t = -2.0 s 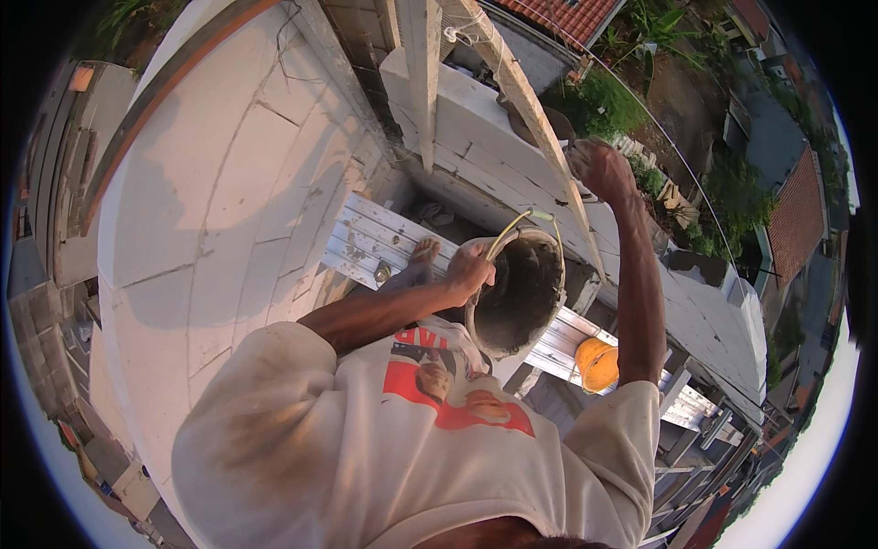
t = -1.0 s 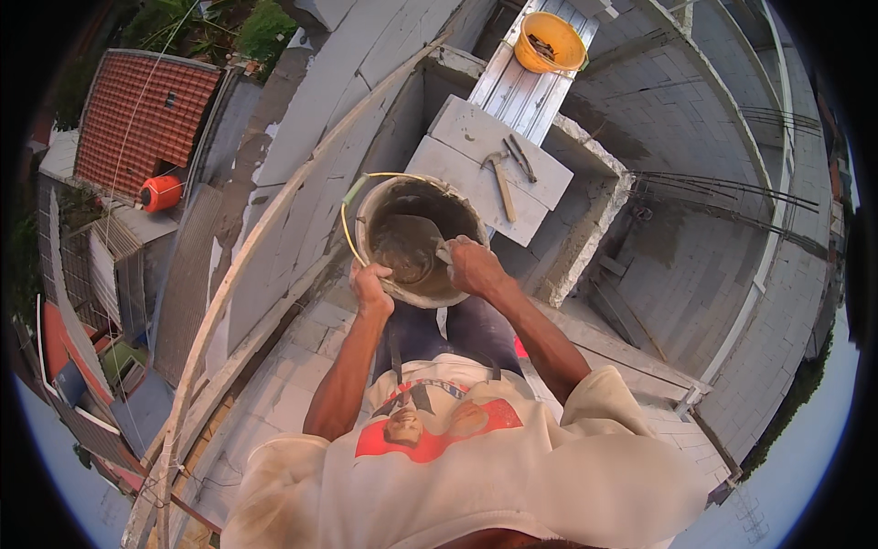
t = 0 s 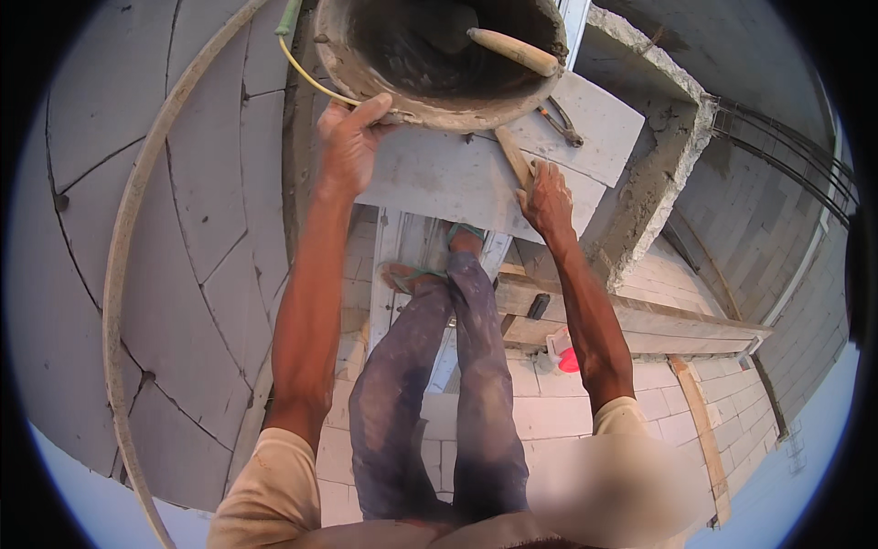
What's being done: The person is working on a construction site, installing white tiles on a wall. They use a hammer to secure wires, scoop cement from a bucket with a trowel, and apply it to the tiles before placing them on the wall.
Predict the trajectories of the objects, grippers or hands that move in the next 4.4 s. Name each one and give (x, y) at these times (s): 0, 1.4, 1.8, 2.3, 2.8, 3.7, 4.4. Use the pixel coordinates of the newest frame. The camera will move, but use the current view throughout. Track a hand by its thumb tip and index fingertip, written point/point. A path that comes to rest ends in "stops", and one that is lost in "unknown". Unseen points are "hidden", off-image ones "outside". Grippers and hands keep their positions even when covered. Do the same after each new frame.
cement-stained black bucket: (439, 55) (366, 80) stops
white concrete block: (460, 178) (459, 197) (442, 188) (486, 385) hidden hidden (112, 527)
claw hammer: (514, 158) (547, 148) stops
left hand: (380, 96)/(376, 79) (333, 152)/(321, 186) (366, 207)/(320, 189) (465, 428)/(422, 388) unknown
right hand: (522, 193)/(536, 171) (594, 206)/(611, 214) (528, 221)/(521, 192) (571, 405)/(595, 344) unknown

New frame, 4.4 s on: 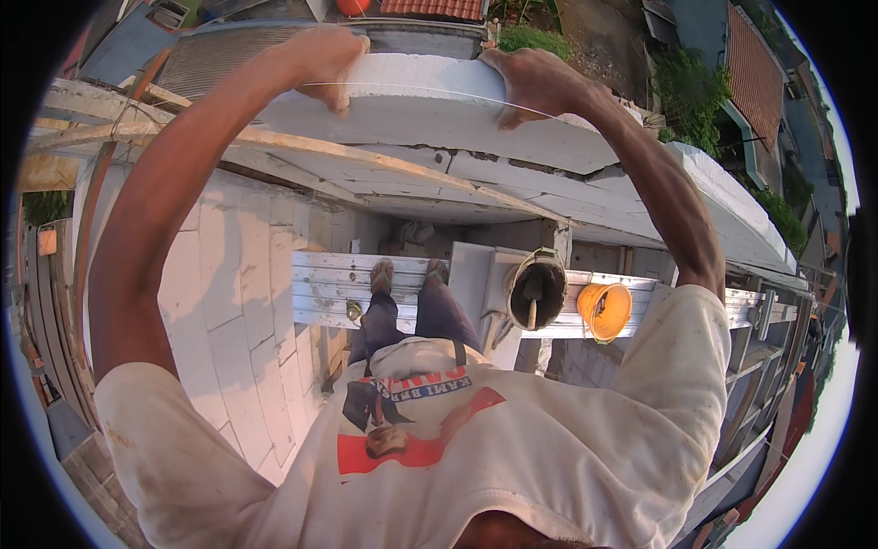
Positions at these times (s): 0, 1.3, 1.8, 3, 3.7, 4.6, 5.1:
white concrete block: (432, 107) (451, 112) (456, 109) (445, 126) (505, 108) stops
left hand: (333, 107)/(347, 63) (342, 295)/(354, 264) (331, 147)/(318, 119) (310, 146)/(312, 128) (324, 240)/(319, 207) (359, 304)/(352, 278) (406, 295)/(410, 272)
right hand: (512, 125)/(496, 70) (528, 133)/(509, 78) (555, 69)/(558, 43) (464, 136)/(503, 71) (428, 276)/(435, 268) (485, 338)/(493, 337) (468, 331)/(467, 335)

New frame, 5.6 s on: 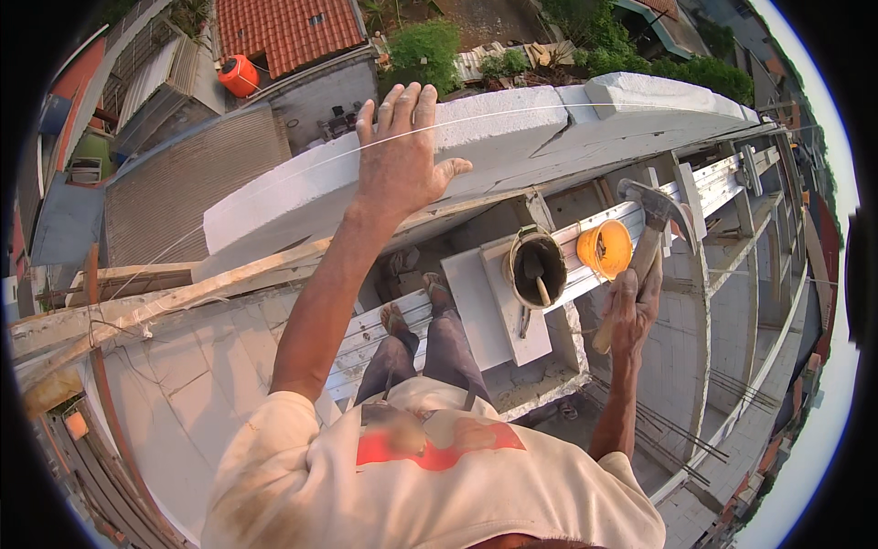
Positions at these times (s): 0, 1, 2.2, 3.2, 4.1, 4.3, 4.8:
white concrete block: (384, 178) (374, 176) (394, 130) (388, 164) (390, 189) (401, 184) (412, 183)
claw hammer: (642, 250) (633, 116) (190, 212) hidden (658, 143) (655, 127) (570, 117)
left hand: (462, 159)/(430, 92) (448, 162)/(433, 117) (469, 134)/(446, 96) (457, 160)/(423, 116) (450, 164)/(423, 123) (459, 172)/(431, 116) (458, 172)/(432, 111)
right hand: (631, 272)/(645, 250) (647, 144)/(645, 131) (197, 213)/(202, 205) (297, 51)/(271, 26) (638, 158)/(667, 137) (636, 144)/(662, 119) (595, 162)/(591, 111)

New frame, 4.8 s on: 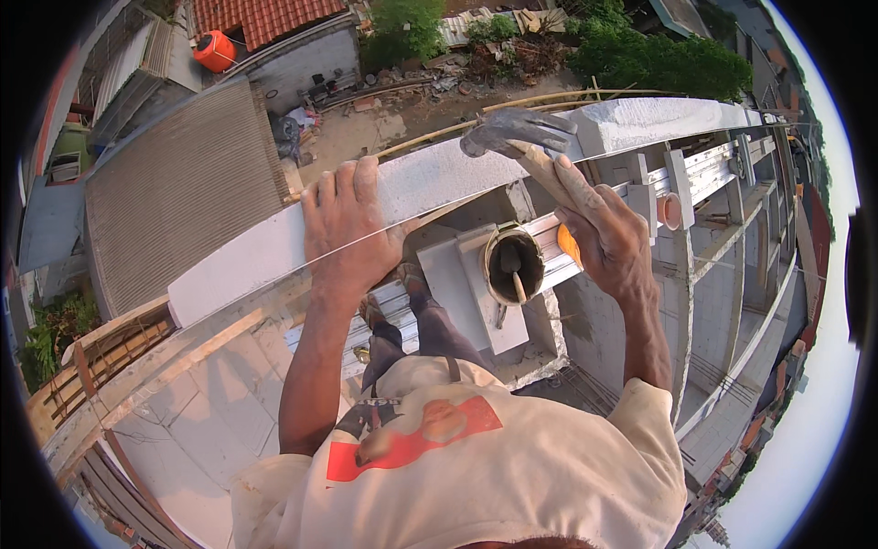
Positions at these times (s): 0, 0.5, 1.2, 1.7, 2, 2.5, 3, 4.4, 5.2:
white concrete block: (364, 220) (348, 201) (337, 186) stops
claw hammer: (538, 162) (672, 260) (484, 363) (444, 380) (461, 353) (478, 311) (482, 311) hidden hidden
left hand: (407, 220)/(372, 157) (398, 208)/(359, 148) (387, 359)/(385, 319) (368, 345)/(358, 344) (375, 367)/(363, 336) (373, 391)/(354, 350) (366, 379)/(348, 340) (382, 297)/(380, 292) (562, 240)/(551, 234)
right hand: (564, 216)/(564, 161) (617, 287)/(653, 260) (423, 418)/(420, 419) (435, 393)/(430, 393) (454, 367)/(455, 368) (477, 338)/(484, 322) (491, 325)/(493, 319) (491, 392)/(489, 386) (586, 286)/(580, 286)

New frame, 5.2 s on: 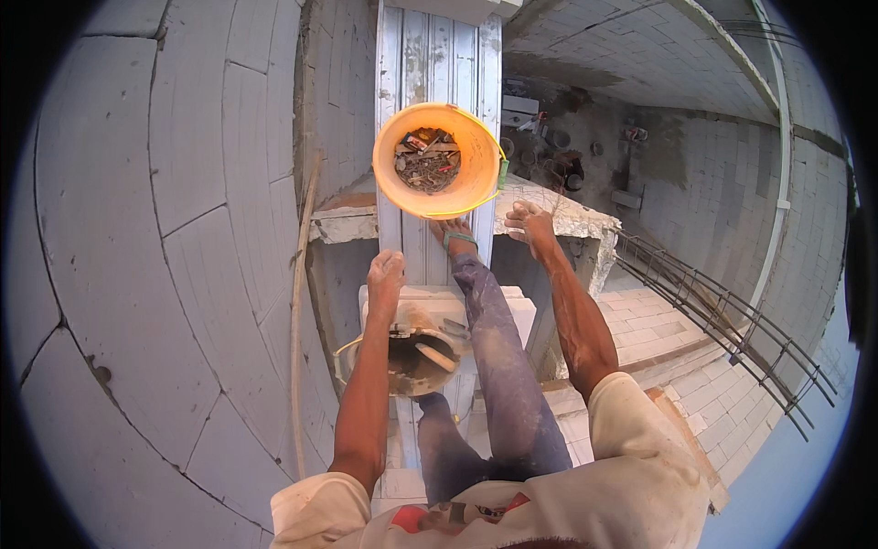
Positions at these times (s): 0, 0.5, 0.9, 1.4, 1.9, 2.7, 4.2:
orange bucket with scraps: (436, 161) (433, 160) (432, 105) (442, 69) stops
yellow rope: hidden (486, 162) (469, 168) (484, 163) (466, 160) (491, 220) (454, 224)
left hand: (398, 257)/(390, 252) (401, 204)/(399, 202) (398, 156)/(396, 149) (424, 113)/(422, 113) (422, 182)/(412, 171) (508, 196)/(512, 206) (450, 245)/(447, 233)
right hand: (517, 207)/(513, 207) (471, 171)/(476, 178) (468, 170)/(477, 175) (506, 153)/(502, 154) (521, 139)/(510, 137) (457, 242)/(470, 228) (466, 360)/(485, 328)

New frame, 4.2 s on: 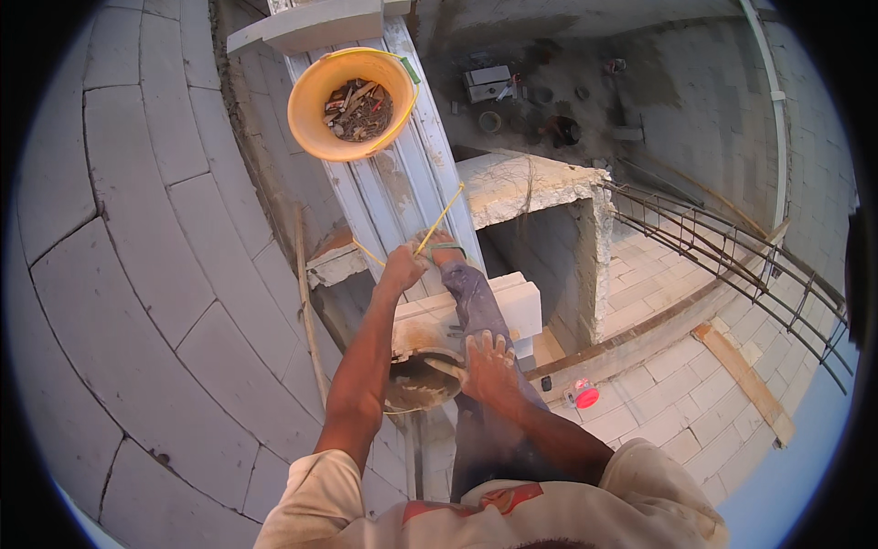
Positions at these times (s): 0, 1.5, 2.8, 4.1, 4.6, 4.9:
yellow rope: (423, 244) (429, 221) (436, 212) (427, 211) stops
left hand: (424, 266)/(419, 254) (439, 226)/(431, 229) (443, 231)/(437, 224) (438, 217)/(428, 223) (439, 214)/(431, 220) (440, 214)/(433, 218)
right hand: (462, 373)/(473, 338) (463, 365)/(472, 339) (449, 319)/(463, 296) (456, 363)/(470, 343) stops

